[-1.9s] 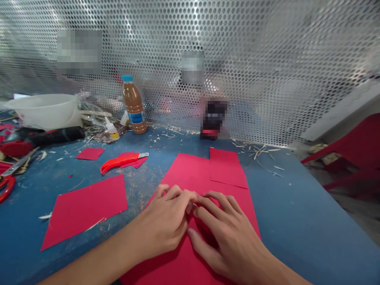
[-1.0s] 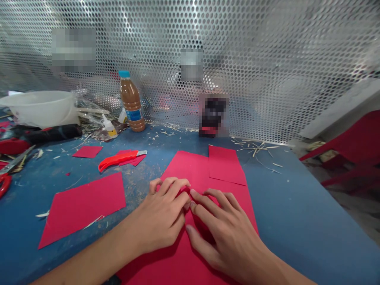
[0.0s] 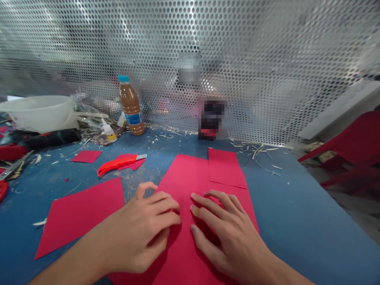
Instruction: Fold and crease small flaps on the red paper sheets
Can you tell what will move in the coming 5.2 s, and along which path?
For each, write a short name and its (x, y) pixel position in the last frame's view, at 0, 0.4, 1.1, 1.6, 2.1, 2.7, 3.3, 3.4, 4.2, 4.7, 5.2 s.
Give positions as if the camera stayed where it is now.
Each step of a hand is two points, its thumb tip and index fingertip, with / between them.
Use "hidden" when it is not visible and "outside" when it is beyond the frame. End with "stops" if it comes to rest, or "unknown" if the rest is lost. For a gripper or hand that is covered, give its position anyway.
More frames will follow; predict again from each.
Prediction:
small red paper square: (186, 210) (186, 214) (182, 212) (182, 206) (179, 210) (177, 205) (174, 195) (174, 194) (178, 188) (179, 196) (175, 200)
left hand: (168, 228)/(180, 232) (180, 249)/(180, 246) (181, 254)/(177, 248) (176, 219)/(183, 211) (179, 223)/(176, 209) (175, 199)/(173, 207) (171, 197)/(166, 206) (171, 194)/(167, 205) (172, 189)/(166, 198) (173, 203)/(175, 184) (174, 198)/(172, 203)
right hand: (198, 222)/(191, 214) (198, 216)/(190, 214) (195, 200)/(189, 206) (187, 208)/(185, 203) (187, 221)/(184, 212) (183, 207)/(179, 207) (181, 196)/(178, 189) (183, 196)/(176, 187) (187, 182)/(189, 184) (183, 191)/(183, 179) (180, 198)/(180, 206)

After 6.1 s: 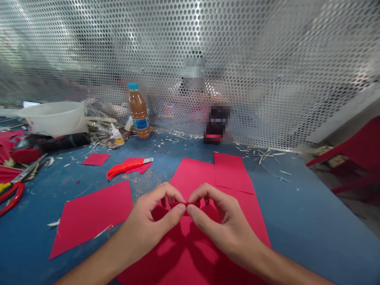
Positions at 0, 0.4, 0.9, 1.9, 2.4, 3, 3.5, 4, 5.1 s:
small red paper square: (185, 206) (186, 213) (186, 213) (185, 199) (186, 214) (186, 213) (186, 207) (183, 202) (181, 203)
left hand: (181, 203)/(181, 206) (178, 207)/(175, 216) (178, 207)/(165, 216) (181, 199)/(182, 198) (181, 208)/(182, 211) (182, 212)/(181, 219) (184, 205)/(184, 207) (172, 204)/(180, 198) (170, 214)/(177, 207)
right hand: (191, 205)/(192, 212) (190, 208)/(196, 217) (192, 204)/(205, 212) (186, 204)/(202, 211) (190, 210)/(193, 216) (191, 212)/(190, 218) (189, 205)/(190, 210) (196, 204)/(186, 197) (196, 213)/(185, 203)

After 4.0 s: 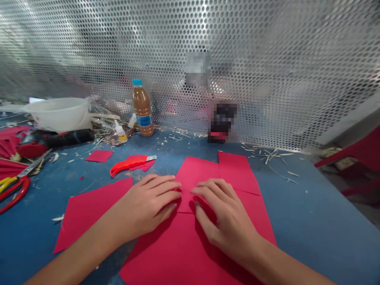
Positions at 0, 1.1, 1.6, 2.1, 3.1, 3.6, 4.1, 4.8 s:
small red paper square: (186, 201) (184, 202) (189, 211) (189, 214) (191, 213) (189, 215) (187, 207) (185, 206)
left hand: (175, 203)/(183, 197) (172, 212)/(180, 205) (181, 224)/(186, 222) (184, 227)/(191, 223) (181, 225)/(192, 221) (179, 227)/(193, 218) (184, 237)/(196, 213) (185, 216)/(192, 212)
right hand: (199, 204)/(189, 196) (200, 213)/(188, 202) (202, 209)/(191, 192) (200, 217)/(185, 197) (205, 210)/(193, 184) (203, 211)/(191, 186) (206, 202)/(198, 182) (220, 230)/(221, 213)

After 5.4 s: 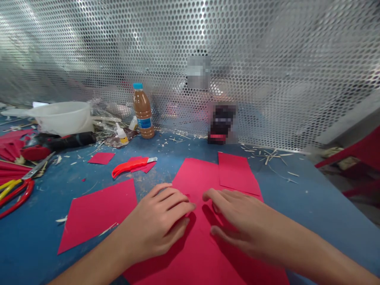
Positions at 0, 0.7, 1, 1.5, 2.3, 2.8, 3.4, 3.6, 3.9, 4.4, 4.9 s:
small red paper square: (188, 207) (193, 214) (189, 216) (190, 204) (196, 202) (197, 201) (196, 201) (197, 201) (197, 200) (196, 204) (193, 207)
left hand: (188, 216)/(197, 212) (189, 227)/(207, 198) (183, 207)/(192, 208) (192, 204)/(184, 208) (189, 204)/(184, 211) (179, 191)/(177, 197) (186, 203)/(185, 208) (186, 205)/(186, 210) (185, 203)/(185, 209) (187, 201)/(185, 206) (186, 200)/(183, 210)
right hand: (214, 227)/(204, 203) (199, 228)/(189, 191) (196, 223)/(190, 190) (193, 217)/(189, 200) (193, 199)/(193, 201) (195, 197)/(196, 202) (195, 197)/(194, 201) (194, 196)/(194, 202) (194, 197)/(194, 201) (192, 201)/(192, 204) (193, 202)/(195, 203)

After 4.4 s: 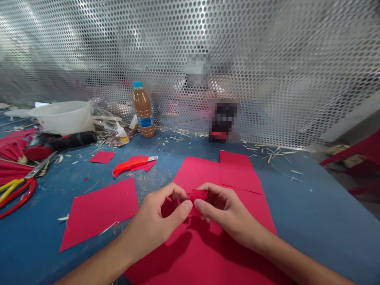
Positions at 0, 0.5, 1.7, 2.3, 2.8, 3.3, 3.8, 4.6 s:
small red paper square: (197, 203) (194, 206) (190, 201) (191, 202) (189, 200) (188, 198) (185, 194) (191, 210)
left hand: (188, 200)/(186, 205) (187, 198)/(183, 208) (182, 193)/(179, 204) (184, 195)/(181, 205) (183, 194)/(179, 204) (184, 190)/(179, 199) (180, 190)/(176, 198) (184, 201)/(182, 205)
right hand: (193, 200)/(193, 202) (194, 201)/(196, 201) (194, 196)/(201, 208) (197, 190)/(202, 204) (195, 194)/(201, 208) (194, 195)/(203, 212) (195, 196)/(208, 214) (199, 202)/(197, 206)

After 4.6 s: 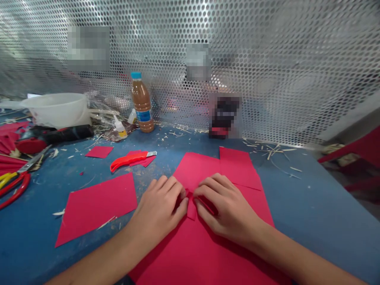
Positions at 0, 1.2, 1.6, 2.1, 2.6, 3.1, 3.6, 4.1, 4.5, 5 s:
small red paper square: (190, 206) (192, 199) (192, 197) (194, 197) (192, 196) (188, 200) (188, 200) (186, 197) (185, 195) (184, 194)
left hand: (183, 196)/(181, 201) (187, 213)/(198, 208) (184, 216)/(202, 209) (186, 218)/(201, 213) (196, 224)/(200, 220) (174, 191)/(185, 197) (178, 192)/(184, 189) (177, 190)/(180, 194) (185, 201)/(184, 183) (178, 189)/(179, 193)
right hand: (198, 198)/(196, 202) (200, 201)/(200, 202) (202, 196)/(201, 199) (200, 185)/(196, 187) (201, 188)/(198, 192) (198, 193)/(193, 190) (200, 197)/(200, 201) (197, 198)/(199, 200) (200, 195)/(200, 199) (195, 201)/(196, 198)

